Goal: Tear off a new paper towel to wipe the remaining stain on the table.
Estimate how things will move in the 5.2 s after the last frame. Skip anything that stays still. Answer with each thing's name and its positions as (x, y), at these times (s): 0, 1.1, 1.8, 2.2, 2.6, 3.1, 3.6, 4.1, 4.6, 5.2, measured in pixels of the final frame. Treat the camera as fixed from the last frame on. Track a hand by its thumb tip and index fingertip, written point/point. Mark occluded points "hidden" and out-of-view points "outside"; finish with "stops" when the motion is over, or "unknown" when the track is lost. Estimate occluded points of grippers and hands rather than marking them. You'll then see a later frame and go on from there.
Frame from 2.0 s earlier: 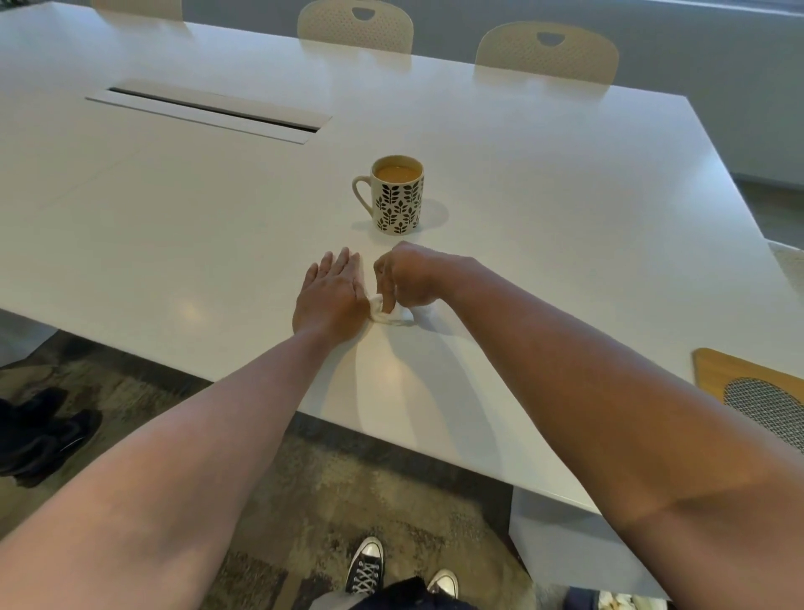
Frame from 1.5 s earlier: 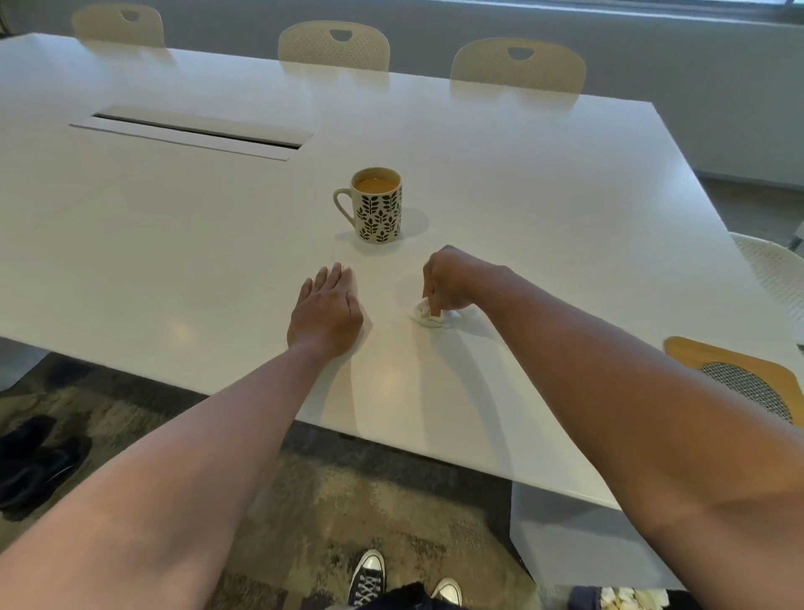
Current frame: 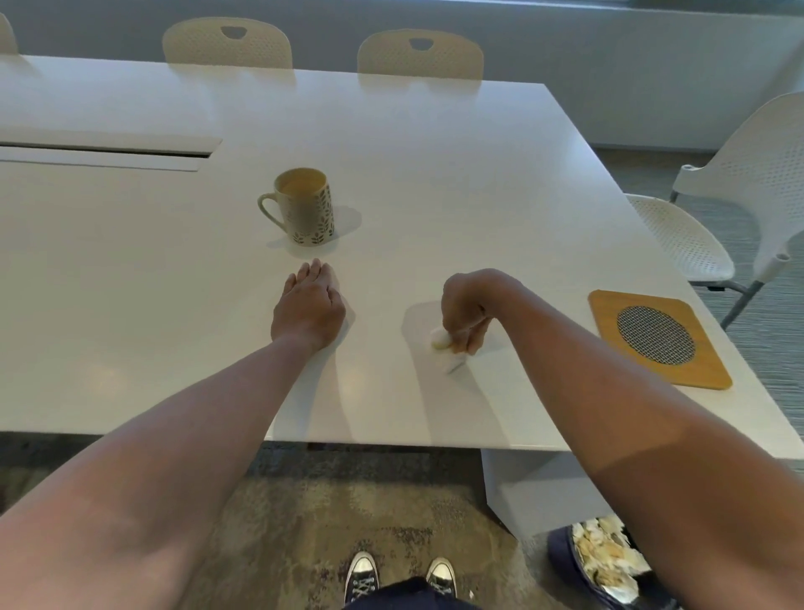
crumpled white paper towel: (446, 343) (342, 287) (365, 266) (377, 255) (439, 281) (494, 312) (520, 339) (506, 360) (504, 315) (482, 255)
left hand: (323, 287)/(322, 262) (324, 280)/(319, 258) (325, 282)/(318, 257) (324, 281)/(319, 259) (330, 284)/(323, 260) (352, 279)/(344, 256) (391, 277)/(385, 255) stops
right hand: (463, 345)/(462, 334) (350, 262)/(348, 262) (357, 229)/(351, 235) (395, 234)/(389, 230) (446, 267)/(440, 259) (491, 319)/(494, 293) (516, 343)/(522, 321) (520, 365)/(511, 350) (519, 297)/(518, 292) (496, 265)/(494, 243)

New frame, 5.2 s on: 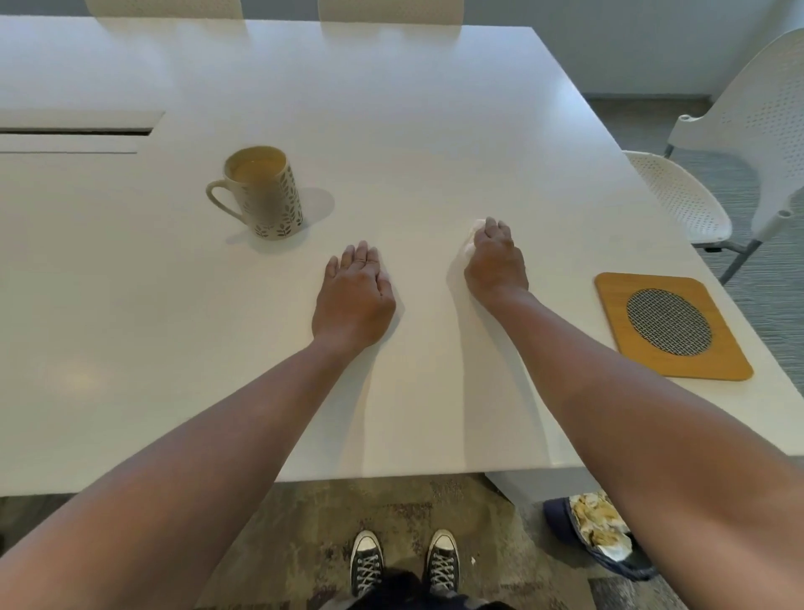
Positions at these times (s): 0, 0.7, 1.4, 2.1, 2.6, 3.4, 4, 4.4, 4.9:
crumpled white paper towel: (475, 239) (417, 235) (355, 230) (296, 277) (350, 310) (484, 309) (342, 317) (383, 263) (389, 263)
left hand: (375, 273)/(368, 244) (368, 268)/(355, 237) (346, 274)/(334, 247) (275, 291)/(260, 265) stops
right hand: (491, 250)/(488, 223) (363, 235)/(346, 213) (381, 222)/(374, 227) (306, 266)/(299, 258) (343, 279)/(352, 284) (488, 311)/(489, 310) (355, 300)/(352, 294) (403, 268)/(394, 264) (487, 272)/(485, 261)

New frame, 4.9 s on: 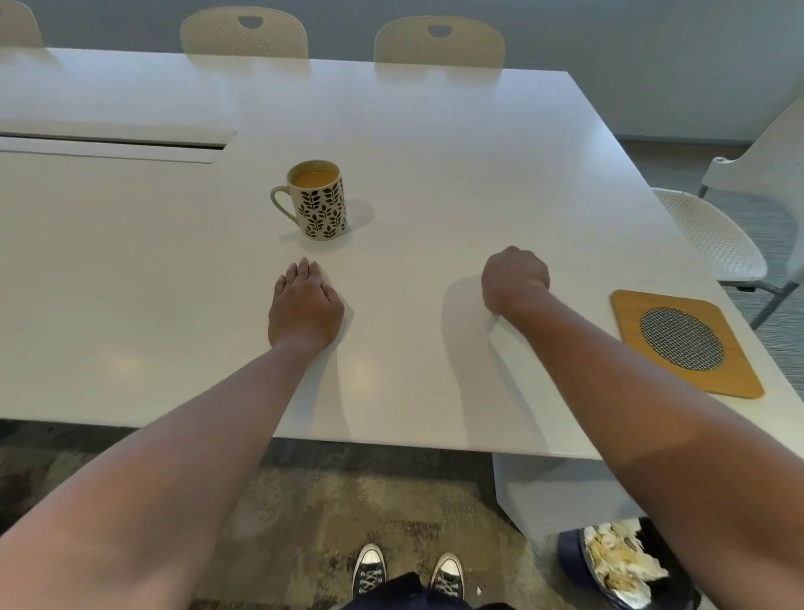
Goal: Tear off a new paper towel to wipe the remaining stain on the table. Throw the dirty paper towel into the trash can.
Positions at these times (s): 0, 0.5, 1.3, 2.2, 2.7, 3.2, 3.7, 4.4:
crumpled white paper towel: (418, 264) (424, 262) (449, 250) (540, 257) (641, 280) (777, 325) outside outside
left hand: (318, 284)/(309, 261) (357, 281)/(352, 257) (430, 265)/(429, 240) (530, 265)/(525, 250) (632, 288)/(623, 276) (755, 333)/(761, 320) outside outside
right hand: (506, 278)/(506, 270) (438, 265)/(438, 269) (450, 272)/(455, 251) (543, 284)/(535, 264) (644, 299)/(633, 288) (772, 336)/(793, 314) outside outside

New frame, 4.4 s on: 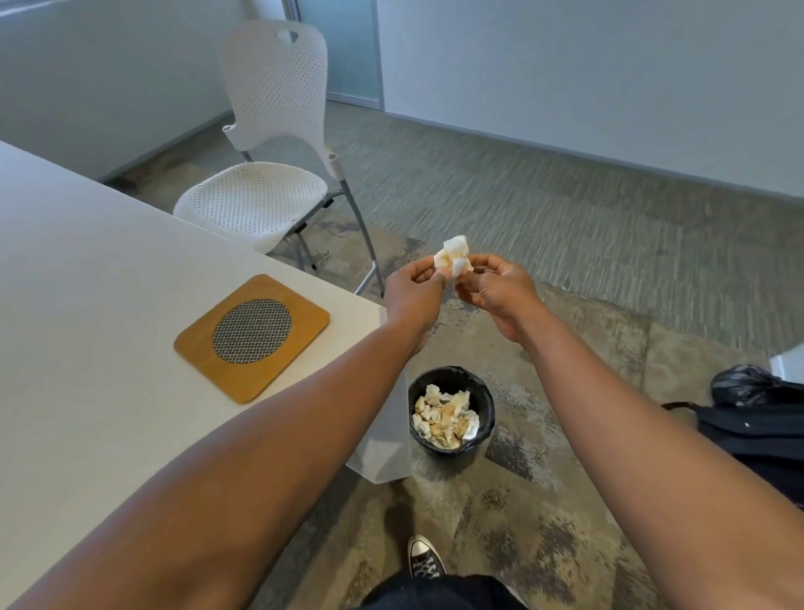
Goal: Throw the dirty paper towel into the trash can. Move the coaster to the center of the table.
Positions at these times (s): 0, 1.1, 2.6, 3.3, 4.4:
crumpled white paper towel: (452, 257) (465, 339) hidden hidden hidden
left hand: (443, 270)/(440, 258) (455, 342)/(440, 335) (435, 243)/(427, 218) (309, 239)/(291, 214) (203, 340)/(164, 343)
right hand: (452, 275)/(458, 264) (484, 357)/(488, 345) (455, 265)/(462, 249) (364, 237)/(371, 208) (270, 309)/(289, 294)

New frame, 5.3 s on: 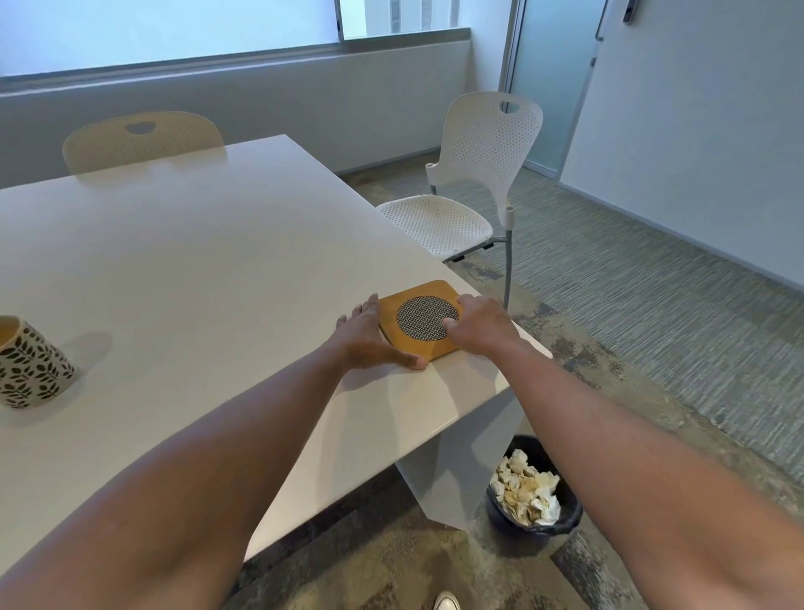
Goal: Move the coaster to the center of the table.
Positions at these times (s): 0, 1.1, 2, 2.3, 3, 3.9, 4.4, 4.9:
square wooden coaster with mesh center: (426, 319) (408, 304) (298, 322) (259, 340) (230, 377) (232, 388) stops
left hand: (424, 361)/(374, 292) (401, 365)/(344, 281) (233, 313)/(225, 308) (190, 328)/(183, 331) (161, 359)/(155, 370) (163, 380)/(161, 388) (167, 385)/(165, 394) (75, 397)/(74, 400)
right hand: (445, 316)/(463, 302) (445, 288)/(440, 288) (336, 304)/(337, 301) (295, 325)/(299, 320) (269, 359)/(279, 351) (276, 361)/(279, 354) (275, 361)/(277, 355) (226, 347)/(236, 340)

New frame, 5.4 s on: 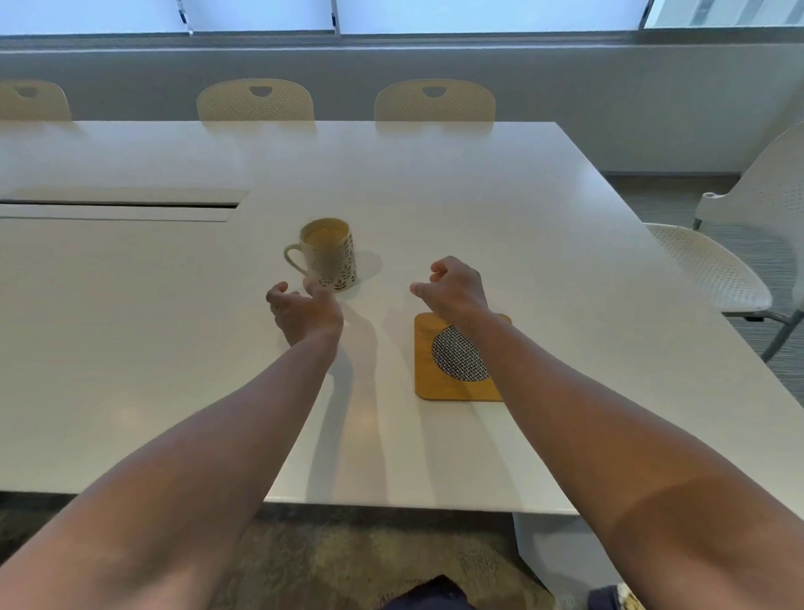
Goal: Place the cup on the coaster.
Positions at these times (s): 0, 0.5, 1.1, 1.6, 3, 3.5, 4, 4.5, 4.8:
leaf-patterned mug: (329, 254) (329, 254) (329, 254) (329, 253) (331, 253) (357, 251) (399, 247) (436, 259) (455, 270)
left hand: (304, 280)/(283, 289) (273, 270)/(267, 277) (274, 258)/(281, 262) (282, 247)/(304, 261) (288, 244)/(300, 256) (315, 239)/(325, 252) (354, 229)/(365, 239) (391, 237)/(401, 249) (410, 247)/(420, 260)
right hand: (413, 283)/(432, 266) (354, 278)/(381, 250) (325, 279)/(358, 246) (314, 277)/(344, 243) (313, 276)/(343, 240) (338, 272)/(372, 238) (377, 267)/(417, 231) (413, 278)/(454, 241) (431, 292)/(474, 252)

